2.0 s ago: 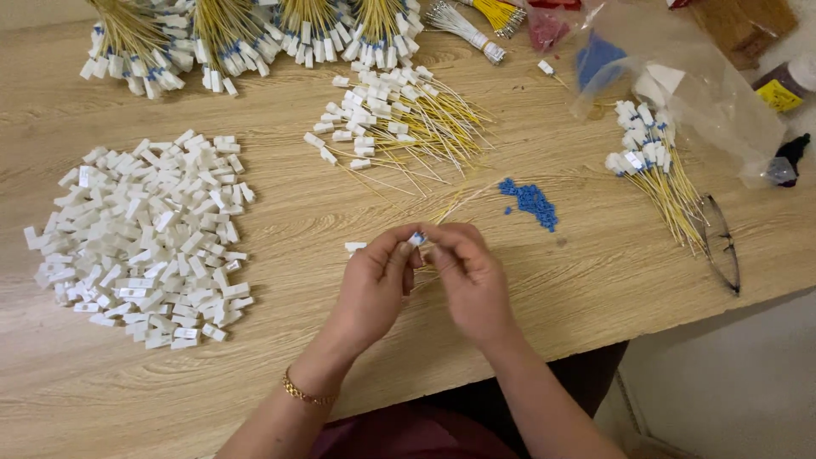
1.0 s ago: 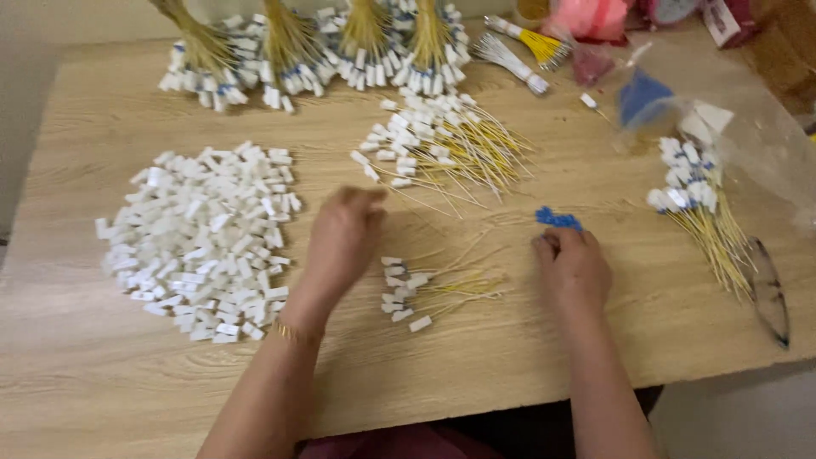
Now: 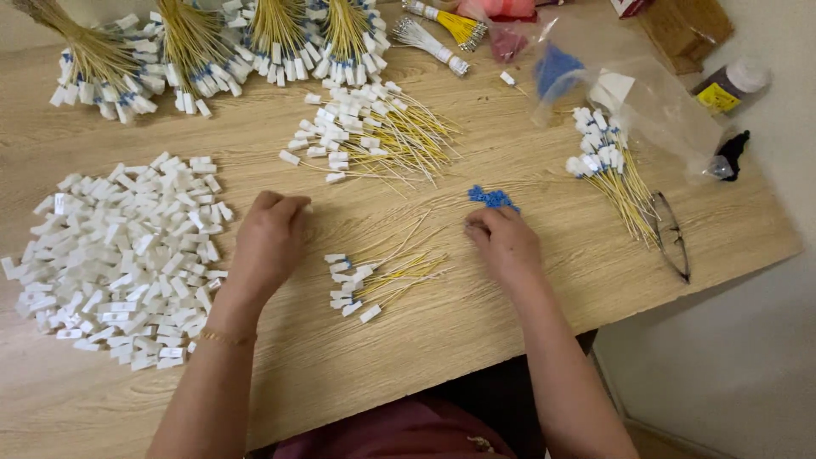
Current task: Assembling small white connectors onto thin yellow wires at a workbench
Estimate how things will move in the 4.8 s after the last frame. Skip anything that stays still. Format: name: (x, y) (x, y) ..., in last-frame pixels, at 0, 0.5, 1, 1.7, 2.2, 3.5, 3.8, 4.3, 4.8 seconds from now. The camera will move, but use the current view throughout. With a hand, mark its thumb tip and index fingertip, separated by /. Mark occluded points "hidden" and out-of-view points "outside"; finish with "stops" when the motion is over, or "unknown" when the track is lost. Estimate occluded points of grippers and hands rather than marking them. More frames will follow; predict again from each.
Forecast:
yellow wire with white connector: (310, 208) (359, 226) (363, 231) (365, 230) (373, 238) (310, 260) (310, 260) hidden hidden
yellow wire with white connector: (289, 158) (289, 158) (289, 158) (289, 158) (289, 158) (307, 174) (309, 207) (354, 225) (363, 229)
small blue plastic insert: hidden hidden (370, 221) (370, 225) (378, 236) hidden hidden hidden hidden
left hand: (307, 214)/(307, 204) (356, 235)/(364, 223) (366, 243)/(373, 225) (369, 238)/(378, 221) (363, 244)/(375, 231) (306, 185)/(308, 172) (294, 212)/(308, 197) (343, 230)/(352, 214) (356, 233)/(362, 219)
right hand: (469, 233)/(471, 222) (436, 252)/(443, 246) (377, 226)/(375, 217) (375, 234)/(366, 219) (391, 242)/(380, 229) (488, 212)/(482, 198) (478, 209)/(476, 200) (470, 214)/(480, 204) (468, 219)/(471, 207)

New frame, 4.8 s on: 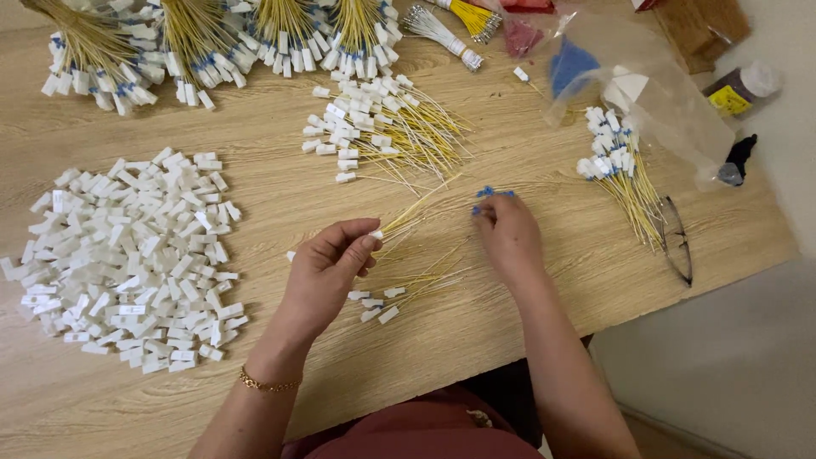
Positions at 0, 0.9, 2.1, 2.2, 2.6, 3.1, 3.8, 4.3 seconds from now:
yellow wire with white connector: (377, 235) (387, 238) (393, 243) (393, 243) (395, 243) (407, 244) stops
left hand: (371, 239)/(376, 224) (383, 244)/(387, 228) (392, 251)/(397, 234) (393, 250)/(397, 233) (394, 251)/(398, 234) (401, 249)/(415, 237) (404, 254)/(418, 237) (393, 252)/(412, 240)
right hand: (477, 220)/(481, 207) (447, 231)/(449, 232) (427, 243)/(414, 232) (430, 244)/(417, 233) (427, 238)/(422, 235) (416, 240)/(414, 232) (422, 243)/(424, 239) (416, 250)/(413, 239)

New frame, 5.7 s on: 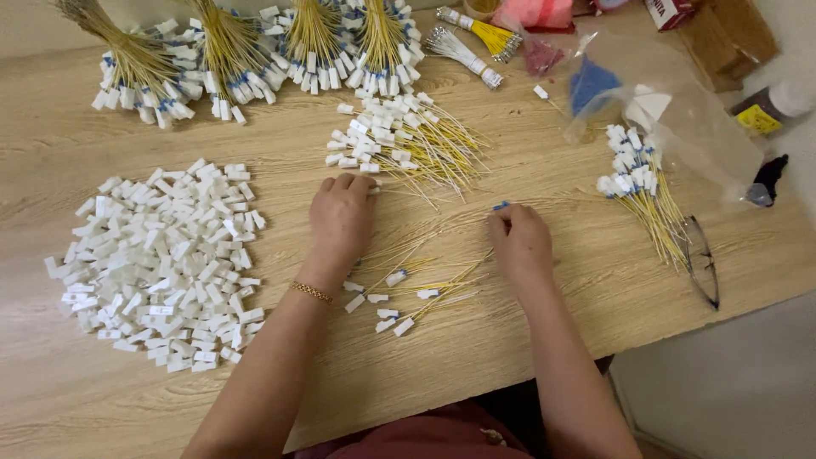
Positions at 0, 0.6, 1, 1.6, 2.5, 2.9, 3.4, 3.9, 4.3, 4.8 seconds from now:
yellow wire with white connector: (374, 190) (382, 228) (408, 256) (412, 257) (426, 263) (426, 257) hidden hidden hidden hidden
yellow wire with white connector: (370, 196) (370, 196) (370, 196) (370, 196) (370, 196) (370, 196) (370, 196) (376, 195) (378, 200) (412, 250)
left hand: (373, 197)/(372, 186) (374, 238)/(383, 225) (406, 263)/(412, 256) (401, 257)/(409, 246) (431, 270)/(421, 258) (425, 267)/(417, 260) (377, 258)/(380, 246) (378, 206)/(371, 188) (380, 207)/(374, 198) (416, 260)/(412, 245)
right hand: (492, 222)/(498, 222) (493, 225)/(497, 222) (487, 231)/(490, 225) (444, 265)/(442, 250) (443, 259)/(440, 251) (435, 270)/(431, 249) (515, 236)/(517, 228) (508, 234)/(518, 236) (471, 249)/(477, 244) (434, 246)/(432, 239)

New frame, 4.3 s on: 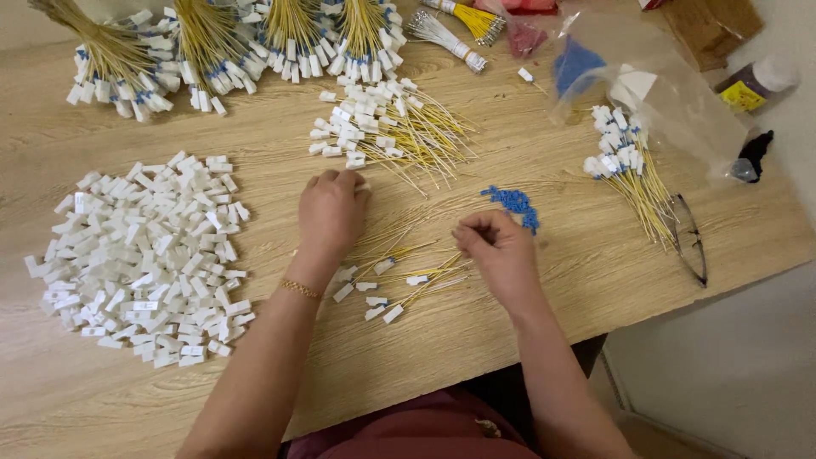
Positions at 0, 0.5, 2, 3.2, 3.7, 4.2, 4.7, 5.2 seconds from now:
yellow wire with white connector: (363, 186) (396, 232) (372, 247) hidden (352, 232) stops
yellow wire with white connector: (356, 163) (356, 163) (356, 163) (369, 226) (409, 236) stops
left hand: (366, 193)/(359, 184) (401, 243)/(397, 228) (373, 258)/(373, 242) (374, 239)/(377, 221) (404, 244)/(409, 220) (417, 248)/(417, 222) (413, 245)/(411, 222) (412, 243)/(411, 221)
right hand: (457, 231)/(463, 226) (419, 228)/(416, 222) (483, 200)/(484, 190) (439, 226)/(443, 220) (418, 242)/(422, 222) (430, 230)/(434, 215) (433, 234)/(428, 224) (422, 243)/(416, 225)

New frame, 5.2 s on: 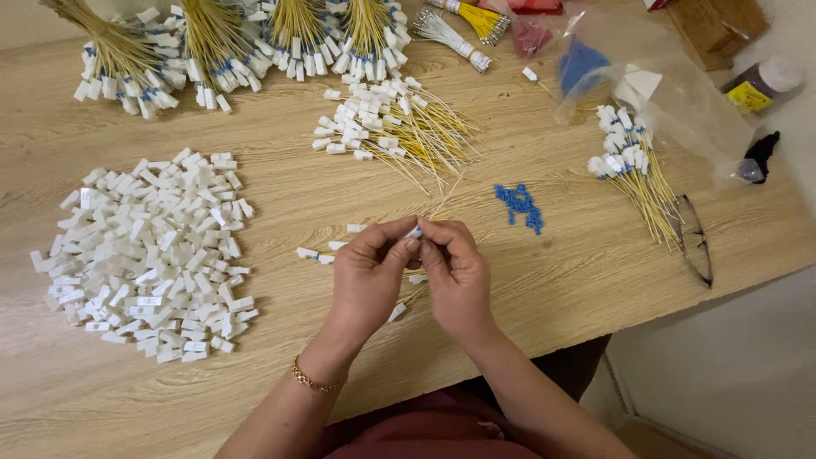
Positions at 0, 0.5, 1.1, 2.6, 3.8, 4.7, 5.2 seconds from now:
yellow wire with white connector: (416, 232) (368, 231) hidden (357, 233) (357, 233) (357, 233) hidden
yellow wire with white connector: hidden hidden hidden (341, 218) (423, 249) (419, 244) (367, 233)
small blue plastic insert: hidden hidden hidden (446, 235) (431, 244) (421, 243) hidden
left hand: (415, 240)/(414, 218) (369, 240)/(372, 235) (403, 112)/(412, 107) (329, 218)/(336, 219) (417, 255)/(421, 242) (406, 246)/(412, 232) (379, 236)/(373, 230)
right hand: (425, 240)/(419, 222) (491, 234)/(493, 216) (520, 236)/(519, 228) (452, 232)/(443, 229) (433, 247)/(436, 247) (422, 256)/(422, 242) (513, 234)/(529, 227)

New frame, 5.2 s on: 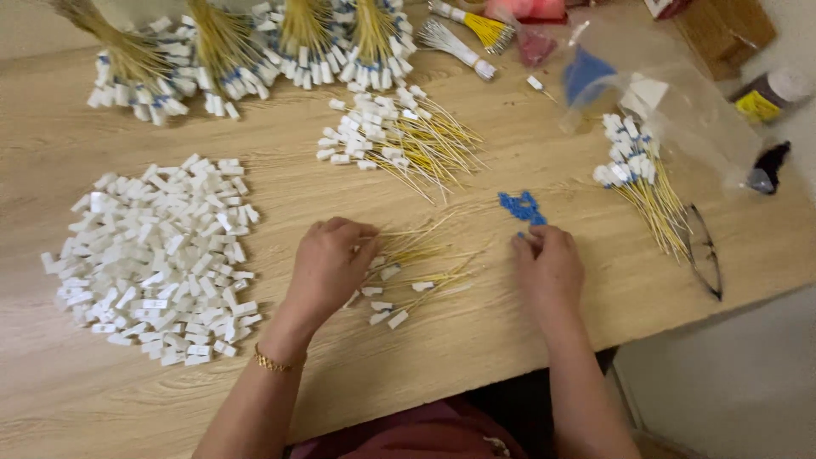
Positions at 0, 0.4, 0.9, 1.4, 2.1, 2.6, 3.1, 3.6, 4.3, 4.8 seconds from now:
yellow wire with white connector: hidden hidden hidden (391, 157) (407, 245) (416, 241) (387, 245) hidden hidden hidden
yellow wire with white connector: hidden hidden hidden hidden hidden hidden hidden hidden (422, 115) (431, 149)
left hand: (384, 241)/(378, 234) (366, 149)/(368, 135) (388, 123)/(388, 120) (387, 166)/(391, 155) (415, 252)/(404, 233) (414, 250)/(405, 237) (383, 252)/(387, 234) (373, 153)/(377, 141) (413, 109)/(418, 109) (421, 150)/(426, 142)
right hand: (518, 241)/(534, 233) (518, 238)/(526, 239) (525, 242)/(528, 234) (514, 242)/(513, 241) (417, 238)/(415, 231) (423, 247)/(418, 228) (463, 248)/(458, 230) (535, 240)/(542, 236) (528, 239)/(532, 236) (536, 247)/(537, 240)

